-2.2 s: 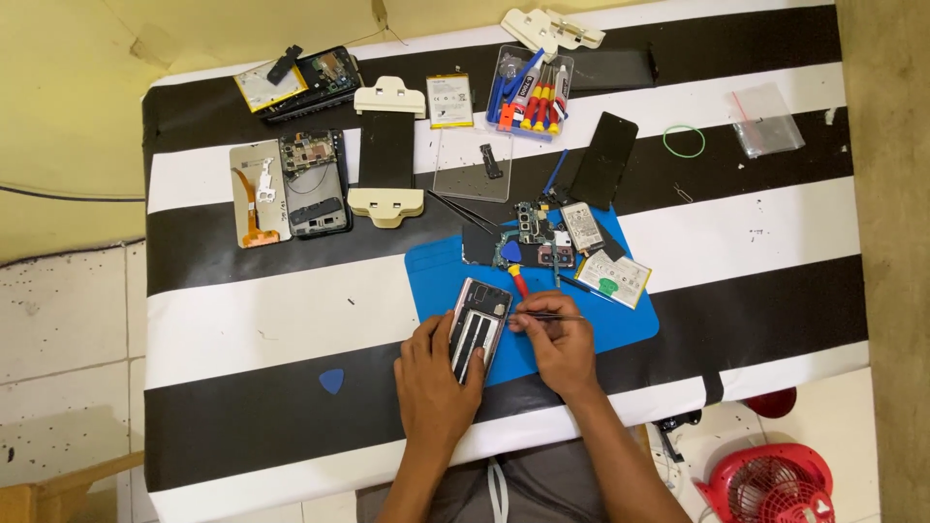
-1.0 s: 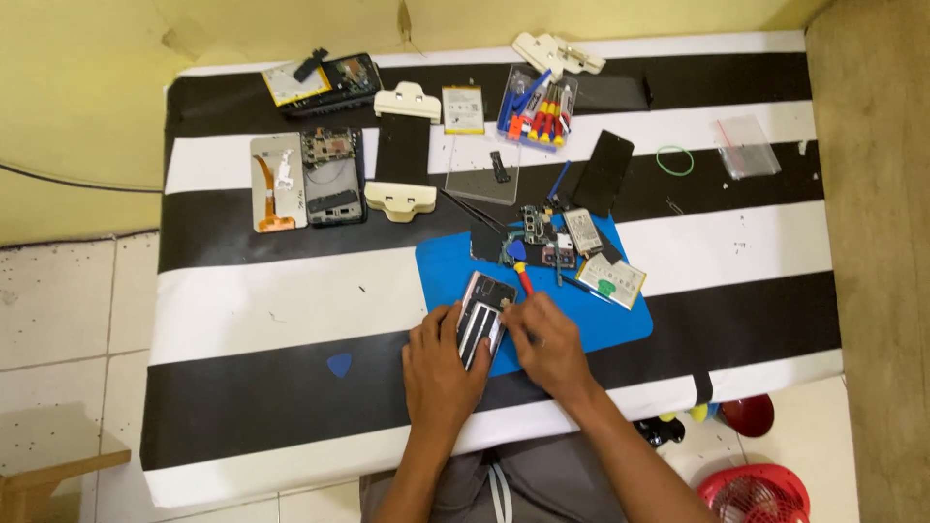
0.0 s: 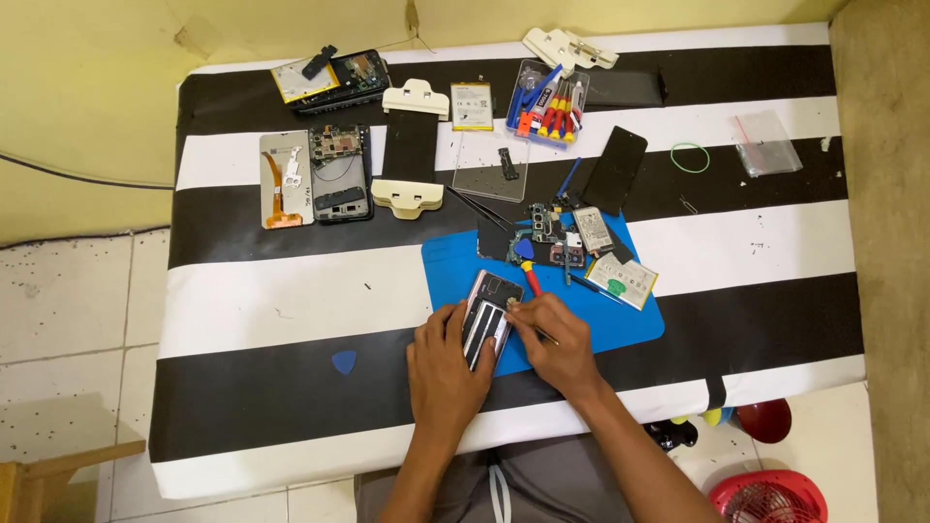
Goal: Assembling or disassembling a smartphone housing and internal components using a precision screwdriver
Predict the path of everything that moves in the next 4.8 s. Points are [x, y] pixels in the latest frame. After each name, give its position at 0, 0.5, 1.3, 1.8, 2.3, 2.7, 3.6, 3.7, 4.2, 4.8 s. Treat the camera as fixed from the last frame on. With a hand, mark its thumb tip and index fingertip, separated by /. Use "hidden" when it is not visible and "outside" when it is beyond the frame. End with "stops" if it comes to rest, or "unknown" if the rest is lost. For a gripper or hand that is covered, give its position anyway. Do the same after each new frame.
silver metal tweezers: [535, 328] [552, 327] [524, 291] [507, 277] [492, 268] [493, 269] [462, 262] [461, 261] [523, 288] [526, 327]
right hand: [511, 323]/[510, 317] [521, 318]/[526, 315] [503, 298]/[509, 290] [490, 299]/[496, 293] [488, 293]/[484, 290] [490, 294]/[489, 291] [466, 284]/[470, 286] [465, 284]/[472, 284] [507, 302]/[507, 297] [502, 320]/[509, 319]

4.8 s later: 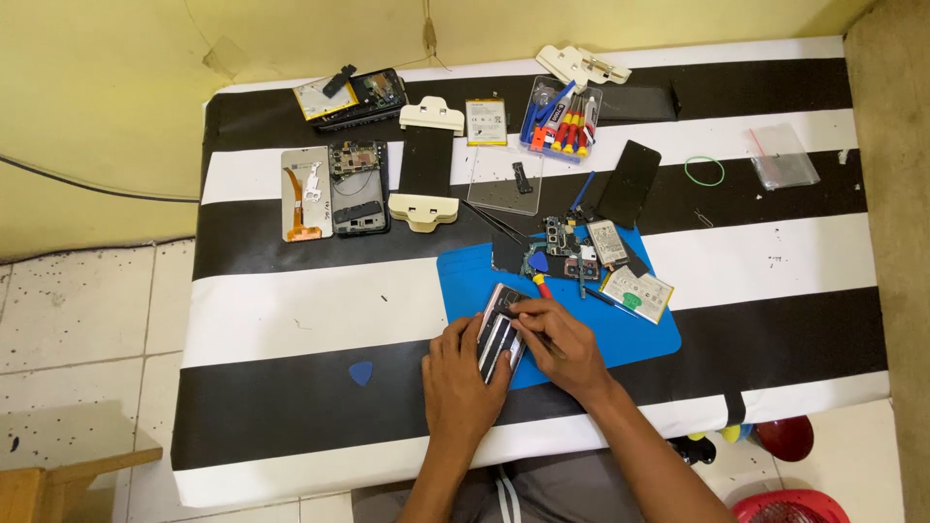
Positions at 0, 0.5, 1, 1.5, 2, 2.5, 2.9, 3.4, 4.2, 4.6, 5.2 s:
silver metal tweezers: [541, 337] [537, 342] [523, 359] [553, 328] [583, 308] [597, 302] [602, 301] [598, 216] [578, 304] [550, 306] [544, 308]
black motherboard cover plate: [510, 301] [510, 301] [515, 302] [517, 300] [534, 288] [548, 284] [548, 280] [538, 190] [555, 246] stops
right hand: [516, 329]/[524, 329] [514, 335]/[522, 333] [510, 337]/[515, 340] [531, 320]/[542, 320] [554, 303]/[561, 302] [566, 296]/[571, 297] [568, 291]/[572, 293] [569, 207]/[572, 212] [552, 314]/[558, 303] [521, 312]/[529, 308] [515, 313]/[522, 313]

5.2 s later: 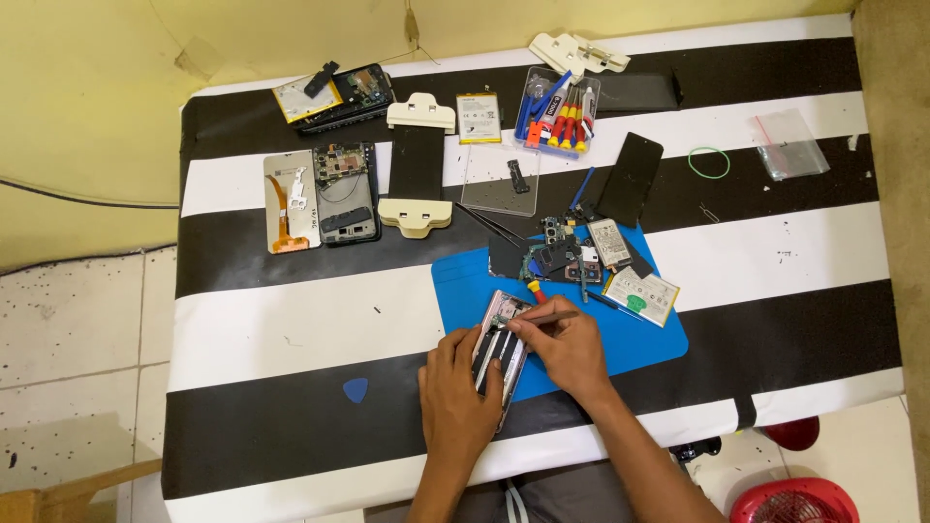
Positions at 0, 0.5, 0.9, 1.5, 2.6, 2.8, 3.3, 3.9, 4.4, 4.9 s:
silver metal tweezers: [543, 320] [653, 256] [642, 293] [586, 319] [591, 324] [583, 321] [554, 365] [421, 249] [461, 245] [466, 243]
red and yellow precision screwdriver: [539, 293] [539, 293] [539, 293] [539, 293] [539, 293] [539, 293] [539, 293] [546, 307] [528, 272] [535, 270]
left hand: [493, 366]/[475, 329] [493, 365]/[477, 330] [494, 364]/[476, 329] [492, 365]/[476, 329] [492, 366]/[476, 330] [491, 364]/[475, 330] [520, 393]/[504, 353] [433, 279]/[449, 275] [449, 263]/[466, 260] [452, 261]/[469, 258]
right hand: [513, 326]/[521, 325] [612, 250]/[623, 256] [607, 284]/[618, 282] [555, 323]/[562, 317] [557, 324]/[564, 320] [551, 323]/[558, 317] [528, 375]/[532, 368] [554, 326]/[550, 279] [528, 284]/[549, 235] [528, 278]/[554, 237]

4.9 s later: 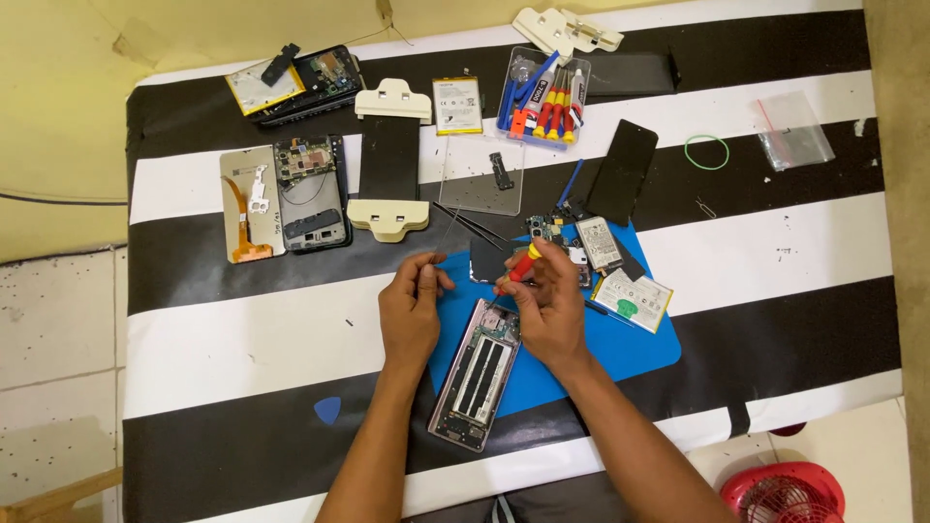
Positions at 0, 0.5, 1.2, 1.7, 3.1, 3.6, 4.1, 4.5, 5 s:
red and yellow precision screwdriver: [517, 272] [521, 274] [520, 275] [489, 298] [507, 286] [508, 284] stops
right hand: [510, 280]/[538, 235] [512, 278]/[543, 237] [511, 282]/[543, 241] [492, 300]/[487, 282] [496, 294]/[515, 257] [503, 294]/[516, 253] [493, 295]/[523, 249] [496, 293]/[521, 250] [505, 287]/[525, 240]

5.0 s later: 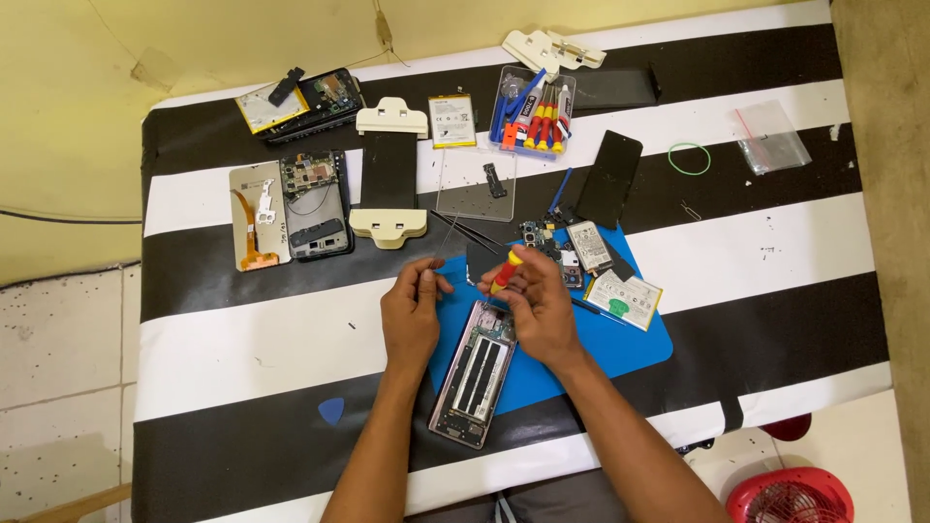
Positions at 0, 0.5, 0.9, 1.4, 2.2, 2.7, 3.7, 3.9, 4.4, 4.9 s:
red and yellow precision screwdriver: [503, 276] [506, 271] [499, 282] [501, 276] [508, 270] [506, 273] [507, 272] [502, 272] [538, 268] [532, 267]
right hand: [499, 288]/[516, 241] [497, 286]/[522, 235] [493, 297]/[512, 251] [496, 290]/[514, 245] [495, 294]/[531, 234] [495, 293]/[529, 238] [503, 285]/[526, 231] [493, 293]/[523, 238] [523, 283]/[569, 221] [518, 289]/[557, 230]

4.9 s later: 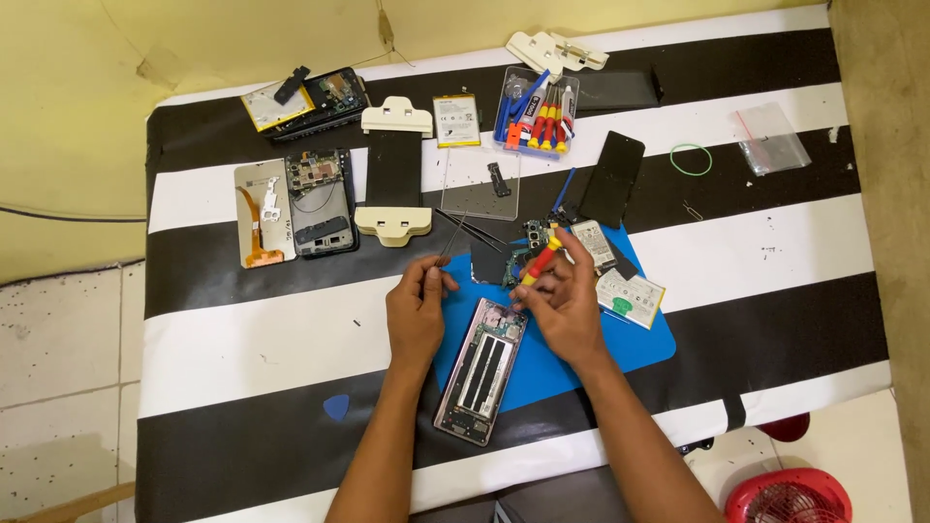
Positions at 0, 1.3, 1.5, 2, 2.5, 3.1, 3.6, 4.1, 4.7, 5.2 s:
silver metal tweezers: [448, 247] [442, 248] [443, 248] [445, 248] [448, 251] [454, 250] [501, 298] [470, 261] [478, 270] [477, 275]
red and yellow precision screwdriver: [536, 266] [572, 216] [575, 165] [552, 221] [529, 265] [524, 264] [551, 251] [533, 269] [526, 273] [541, 251]
left hand: [433, 267]/[450, 261] [425, 270]/[446, 260] [424, 271]/[444, 260] [426, 270]/[446, 260] [432, 272]/[451, 262] [434, 271]/[454, 263] [474, 302]/[488, 306] [452, 280]/[471, 276] [459, 278]/[469, 269] [524, 377]/[468, 324]
right hand: [522, 288]/[561, 229] [551, 230]/[620, 172] [551, 179]/[625, 126] [536, 243]/[578, 178] [518, 288]/[550, 228] [513, 286]/[536, 226] [536, 270]/[575, 211] [526, 294]/[547, 230] [520, 296]/[535, 233] [525, 278]/[558, 219]

